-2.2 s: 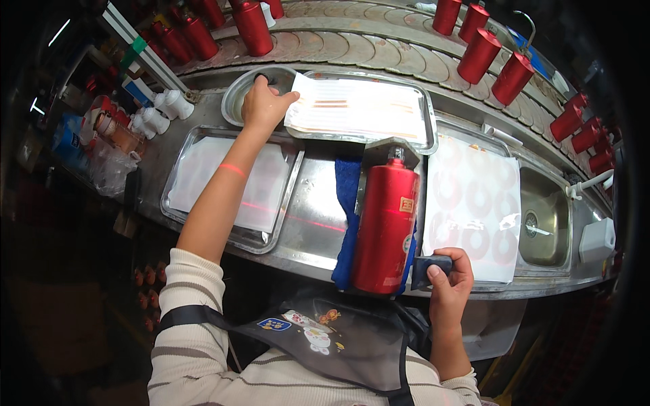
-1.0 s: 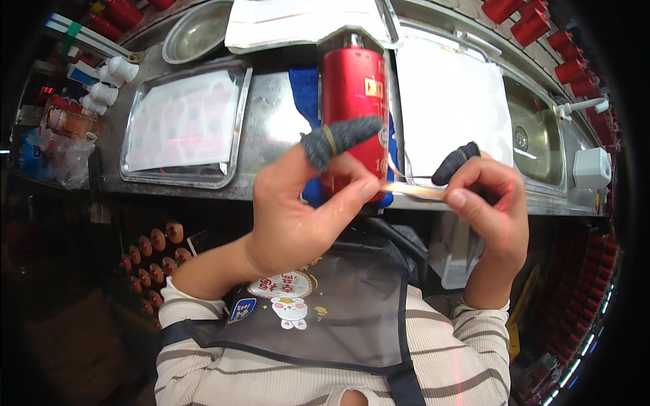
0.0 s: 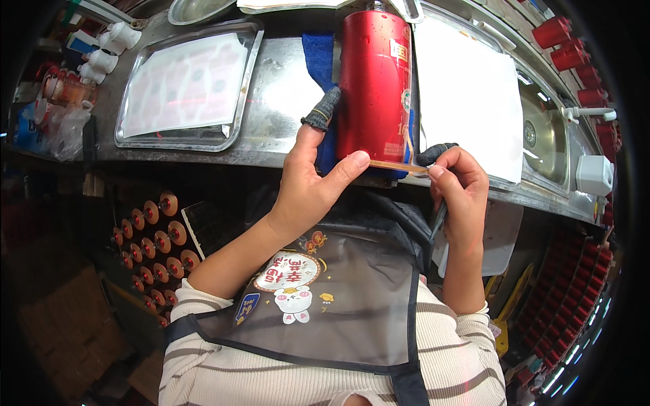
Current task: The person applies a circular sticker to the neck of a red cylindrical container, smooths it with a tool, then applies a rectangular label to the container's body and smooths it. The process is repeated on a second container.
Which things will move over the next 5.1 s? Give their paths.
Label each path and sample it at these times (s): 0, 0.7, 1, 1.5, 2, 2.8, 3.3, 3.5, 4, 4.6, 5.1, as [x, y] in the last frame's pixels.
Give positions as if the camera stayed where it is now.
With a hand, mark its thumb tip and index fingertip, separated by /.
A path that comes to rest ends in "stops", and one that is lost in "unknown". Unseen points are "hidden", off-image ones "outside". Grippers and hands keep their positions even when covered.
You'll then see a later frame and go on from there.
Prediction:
thin gold decal strip: [394, 165] [385, 166] [386, 163] [388, 166] [392, 166] [396, 168] [371, 169] stops
dark blue scraper: [439, 218] [414, 213] [411, 214] [414, 212] [411, 214] [409, 210] [409, 214] [414, 214] [425, 218] [427, 218] [420, 218]
left hand: [366, 155]/[338, 96] [372, 161]/[345, 102] [378, 163]/[342, 103] [363, 157]/[340, 104] [375, 163]/[341, 104] [371, 160]/[345, 109] [334, 151]/[330, 107] [345, 163]/[336, 111] [369, 171]/[358, 96] [356, 159]/[340, 99] [350, 153]/[340, 97]
right hand: [432, 165]/[435, 172] [390, 164]/[411, 163] [386, 163]/[411, 161] [401, 157]/[411, 159] [394, 160]/[411, 157] [391, 160]/[412, 159] [395, 157]/[409, 160] [398, 159]/[410, 162] [406, 166]/[414, 169] [406, 166]/[411, 168] [401, 164]/[410, 170]

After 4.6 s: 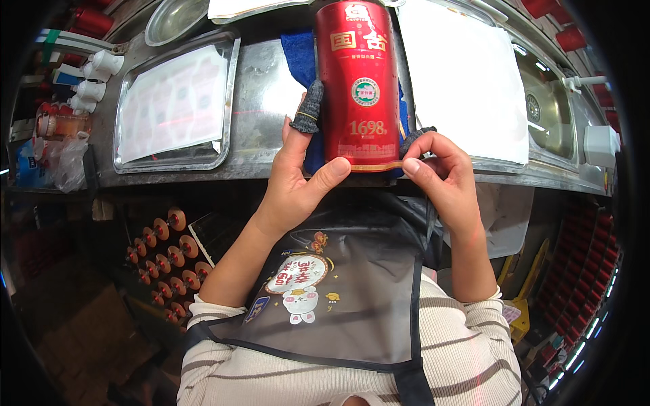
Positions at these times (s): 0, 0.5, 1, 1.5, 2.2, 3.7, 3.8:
dark blue scraper: [430, 215] [423, 216] [421, 215] [422, 216] [422, 216] [416, 214] [416, 215]
right hand: [403, 163]/[408, 164] [397, 161]/[407, 166] [396, 161]/[409, 166] [395, 162]/[407, 165] [396, 159]/[406, 164] [387, 160]/[406, 164] [388, 160]/[406, 164]

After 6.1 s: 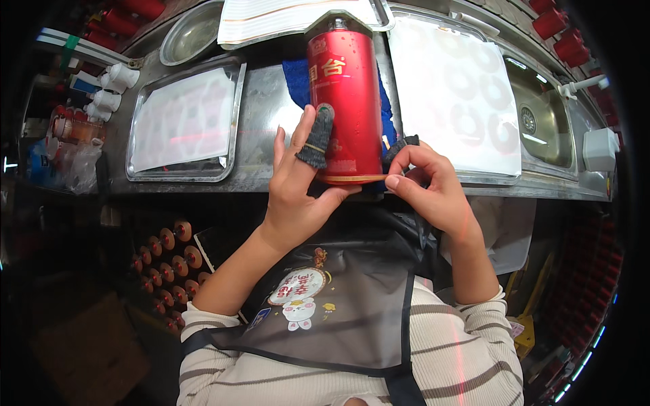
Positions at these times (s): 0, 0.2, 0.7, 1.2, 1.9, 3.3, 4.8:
thin gold decal strip: [357, 179] [358, 180] [382, 177] [357, 181] hidden [362, 182] [363, 183]
left hand: [350, 187]/[335, 138] [329, 213]/[318, 178] [344, 198]/[357, 177] [330, 195]/[321, 158] [364, 187]/[365, 175] [354, 184]/[347, 140] [322, 206]/[327, 182]
right hand: [389, 181]/[396, 179] [393, 183]/[405, 184] [394, 180]/[403, 179] [392, 183]/[397, 181] [392, 178]/[398, 178] [396, 185]/[393, 175] [401, 181]/[407, 155]

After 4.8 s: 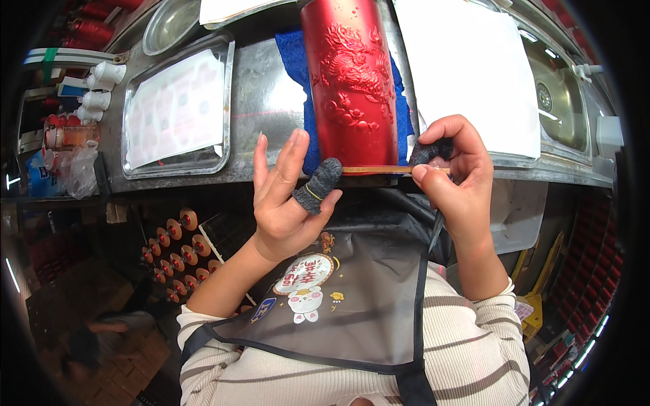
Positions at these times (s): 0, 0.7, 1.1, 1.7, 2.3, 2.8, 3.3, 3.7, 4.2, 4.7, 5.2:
red bottle with gold lettering: [352, 84] [353, 81] [349, 82] [351, 85] [348, 79] [348, 85] [344, 84] [342, 82] [340, 81] [343, 74] [333, 69]
thin gold decal strip: [374, 170] [396, 162] [373, 166] [361, 170] [376, 166] [378, 170] [376, 172] [380, 168] [385, 162] hidden hidden
dark blue scraper: [436, 228] [433, 212] [431, 214] [408, 216] [414, 221] [397, 187] hidden hidden hidden [412, 214] [357, 162]
left hand: [330, 192]/[333, 168] [348, 182]/[360, 170] [362, 167]/[350, 118] [340, 196]/[340, 168] [373, 167]/[359, 121] [335, 196]/[324, 164] [332, 195]/[325, 168] [330, 192]/[329, 167] [332, 187]/[338, 165] [371, 181]/[365, 172] [340, 171]/[349, 131]
right hand: [417, 167]/[422, 137] [412, 159]/[415, 129] [407, 159]/[409, 131] [376, 158]/[402, 126] [399, 161]/[400, 127] [348, 168]/[392, 125] [347, 168]/[395, 122] [350, 167]/[392, 121] [365, 163]/[385, 124] [412, 157]/[408, 135] [379, 196]/[362, 182]

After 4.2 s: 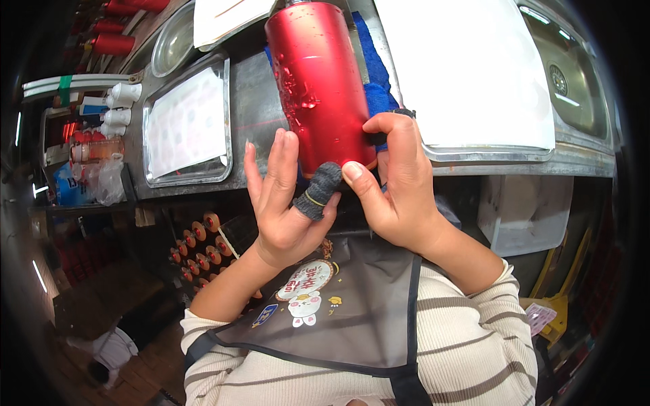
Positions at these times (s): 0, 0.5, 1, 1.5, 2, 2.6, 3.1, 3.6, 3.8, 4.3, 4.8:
red bottle with gold lettering: [320, 87] [319, 81] [313, 76] [334, 69] [314, 84] [360, 62] [182, 259] [286, 399] [316, 370] [316, 358] hidden
dark blue scraper: hidden [406, 216] [347, 165] hidden hidden [385, 149] [266, 199] [185, 237] [194, 210] [217, 181] [284, 191]
left hand: [327, 190]/[327, 170] [360, 184]/[352, 175] [333, 175]/[334, 135] [373, 148]/[353, 133] [336, 160]/[308, 126] outside [116, 305]/[115, 284] [271, 404]/outside [306, 380]/[309, 384] [315, 361]/[316, 367] [164, 306]/[161, 305]
right hand: [348, 167]/[366, 126] [403, 157]/[397, 134] [373, 198]/[351, 186] [418, 166]/[414, 141] [405, 189]/[392, 166] [380, 151]/[382, 66] [286, 212]/[200, 160] [217, 243]/[168, 237] [221, 216]/[176, 208] [242, 190]/[199, 183] [247, 143]/[248, 168]

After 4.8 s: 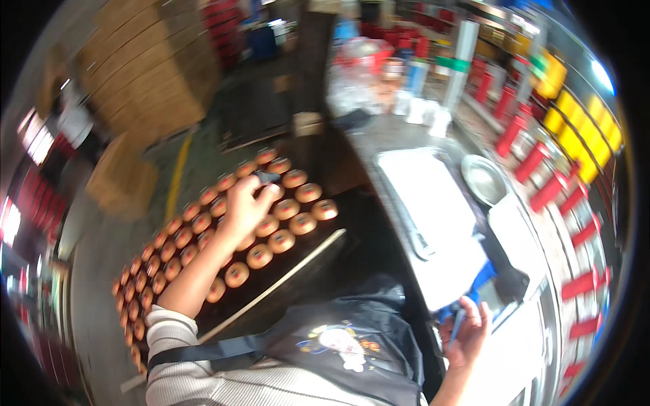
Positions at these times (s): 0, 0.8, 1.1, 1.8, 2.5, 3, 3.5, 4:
dark blue scraper: [457, 325] [478, 349] [471, 341] [470, 354] [450, 340] [471, 378] [467, 396] [479, 397]
plain red bottle: hidden [527, 175] [527, 177] [456, 217] [472, 218] stops
white cover sheet: [513, 360] [513, 360] [513, 360] [513, 360] [495, 334] [497, 351] [497, 373] [502, 379]
left hand: [269, 192]/[267, 187] [542, 170]/[536, 140] [539, 173]/[532, 148] [458, 238]/[471, 200] [437, 220]/[441, 189] [436, 212]/[439, 188] [426, 218]/[433, 200] [409, 212]/[415, 204]
right hand: [480, 304]/[463, 302] [483, 345]/[486, 340] [478, 336]/[480, 331] [478, 340]/[480, 338] [457, 325]/[465, 326] [498, 364]/[495, 365] [496, 376]/[508, 385] [502, 376]/[500, 380]

